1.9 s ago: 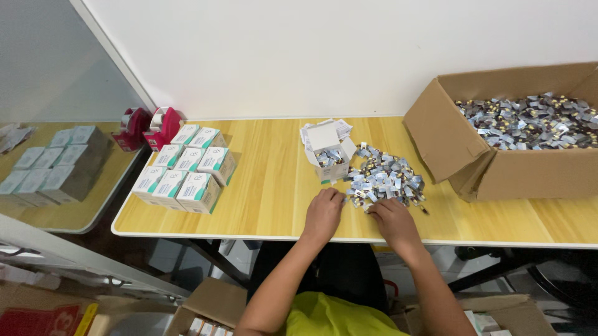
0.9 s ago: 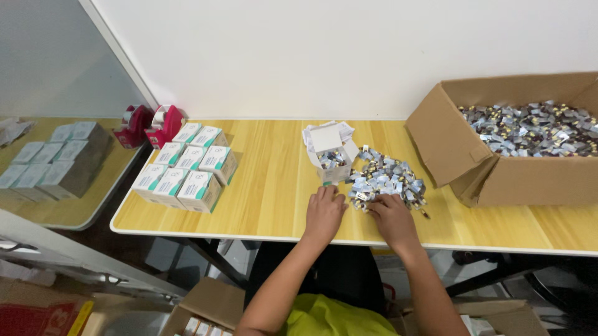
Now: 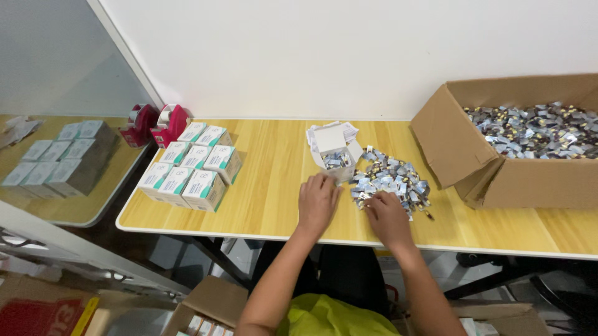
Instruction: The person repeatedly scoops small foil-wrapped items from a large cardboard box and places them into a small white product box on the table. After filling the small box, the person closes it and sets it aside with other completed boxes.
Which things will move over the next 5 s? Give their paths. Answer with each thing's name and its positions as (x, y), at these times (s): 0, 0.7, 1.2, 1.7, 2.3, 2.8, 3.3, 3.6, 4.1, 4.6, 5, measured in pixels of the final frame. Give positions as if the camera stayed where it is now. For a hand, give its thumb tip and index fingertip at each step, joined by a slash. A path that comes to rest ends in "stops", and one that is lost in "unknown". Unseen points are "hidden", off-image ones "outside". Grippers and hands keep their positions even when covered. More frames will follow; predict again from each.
left hand: (339, 189)/(335, 179) (345, 193)/(341, 189) (335, 196)/(334, 191) (347, 191)/(344, 185) (359, 202)/(357, 194) (362, 206)/(361, 200) (338, 164)/(336, 157) (349, 195)/(350, 193) (332, 170)/(330, 168) (357, 201)/(358, 200) (346, 211)/(346, 207)
right hand: (366, 208)/(367, 204) (351, 164)/(355, 155) (356, 205)/(357, 200) (354, 162)/(355, 155) (371, 202)/(373, 198) (352, 157)/(356, 151) (364, 219)/(369, 214) (363, 189)/(367, 188) (374, 197)/(376, 194) (373, 211)/(372, 206) (362, 202)/(364, 203)

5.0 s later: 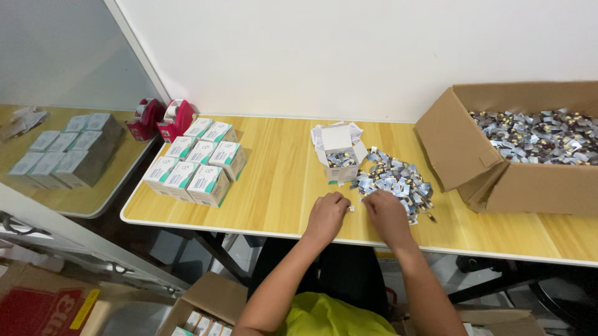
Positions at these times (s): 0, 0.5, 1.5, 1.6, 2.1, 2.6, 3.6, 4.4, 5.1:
left hand: (348, 210)/(349, 206) (346, 173)/(350, 165) (340, 162)/(338, 153) (351, 170)/(351, 159) (359, 199)/(362, 190) (344, 170)/(349, 155) (380, 196)/(379, 186) (325, 150)/(319, 159) (327, 171)/(320, 165)
right hand: (364, 201)/(367, 202) (385, 185)/(385, 181) (386, 200)/(385, 190) (411, 211)/(412, 203) (410, 194)/(410, 189) (385, 184)/(385, 177) (359, 156)/(358, 148) (360, 149)/(363, 154) (375, 168)/(382, 164)

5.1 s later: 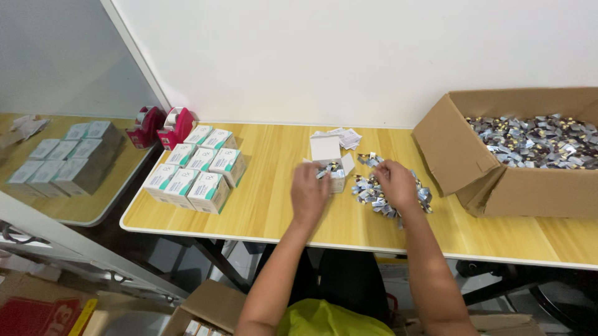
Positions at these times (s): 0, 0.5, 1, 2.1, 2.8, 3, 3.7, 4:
left hand: (327, 177)/(320, 171) (362, 203)/(361, 199) (357, 205)/(357, 200) (351, 192)/(353, 183) (359, 200)/(360, 197) (333, 183)/(337, 165) (364, 204)/(366, 200) (334, 176)/(336, 167)
right hand: (374, 174)/(380, 171) (383, 197)/(384, 194) (377, 185)/(377, 184) (392, 203)/(391, 197) (353, 163)/(353, 153) (374, 177)/(376, 169) (389, 210)/(390, 207) (369, 171)/(371, 167)

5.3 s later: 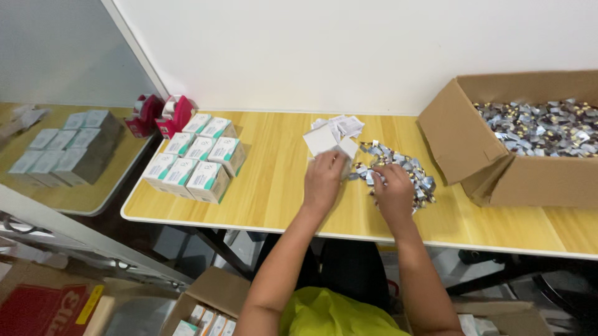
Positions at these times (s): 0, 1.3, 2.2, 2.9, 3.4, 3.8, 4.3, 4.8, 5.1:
small white and teal product box: (332, 155) (332, 155) (332, 155) (332, 155) (332, 155) (332, 155) (331, 164) (327, 169) (328, 170)
left hand: (339, 170)/(343, 158) (335, 163)/(331, 163) (350, 197)/(351, 194) (356, 187)/(358, 183) (368, 202)/(366, 202) (327, 164)/(324, 150) (331, 178)/(304, 148) (324, 180)/(303, 159) (323, 184)/(321, 166)
right hand: (373, 177)/(375, 173) (386, 176)/(389, 171) (366, 167)/(367, 166) (392, 198)/(393, 195) (378, 199)/(381, 198) (367, 178)/(371, 177) (353, 148)/(353, 147) (349, 160)/(350, 161) (348, 158)/(345, 159)

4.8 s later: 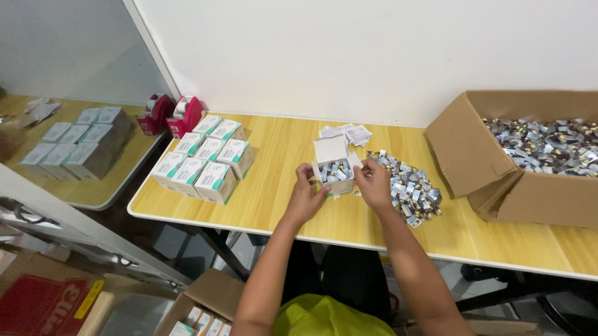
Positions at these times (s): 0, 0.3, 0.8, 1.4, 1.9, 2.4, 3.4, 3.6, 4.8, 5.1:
small white and teal product box: (335, 174) (337, 176) (338, 179) (335, 180) (338, 180) (338, 180) (264, 134) (253, 136) (251, 141) (251, 141)
left hand: (329, 186)/(310, 163) (328, 189)/(327, 171) (329, 190)/(329, 172) (329, 189)/(320, 170) (329, 190)/(327, 173) (329, 191)/(328, 175) (279, 132)/(278, 118) (268, 131)/(262, 117) (395, 167)/(388, 148) (416, 172)/(416, 155)
right hand: (355, 167)/(356, 168) (354, 165)/(351, 165) (346, 177)/(349, 146) (341, 183)/(339, 178) (337, 182)/(342, 177) (341, 185)/(342, 181) (340, 187)/(337, 171) (339, 188)/(336, 172) (423, 179)/(424, 175) (514, 163)/(517, 159)

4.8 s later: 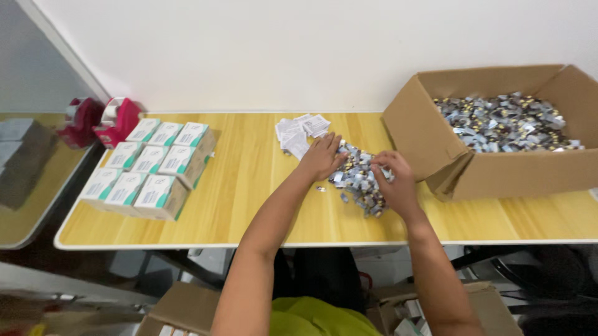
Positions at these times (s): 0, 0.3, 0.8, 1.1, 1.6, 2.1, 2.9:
handful of foil-wrapped items: hidden hidden hidden (444, 144) (454, 114) (410, 103) (345, 170)
handful of foil-wrapped items: hidden hidden (453, 152) (456, 142) (472, 110) (450, 92) (365, 168)
left hand: (346, 154)/(338, 135) (367, 158)/(365, 140) (446, 133)/(443, 121) (438, 146)/(438, 138) (452, 120)/(450, 114) (420, 89)/(408, 95) (359, 170)/(345, 170)
right hand: (372, 166)/(373, 162) (453, 141)/(456, 136) (449, 166)/(444, 134) (455, 151)/(442, 134) (467, 120)/(460, 110) (440, 100)/(439, 99) (370, 180)/(358, 170)

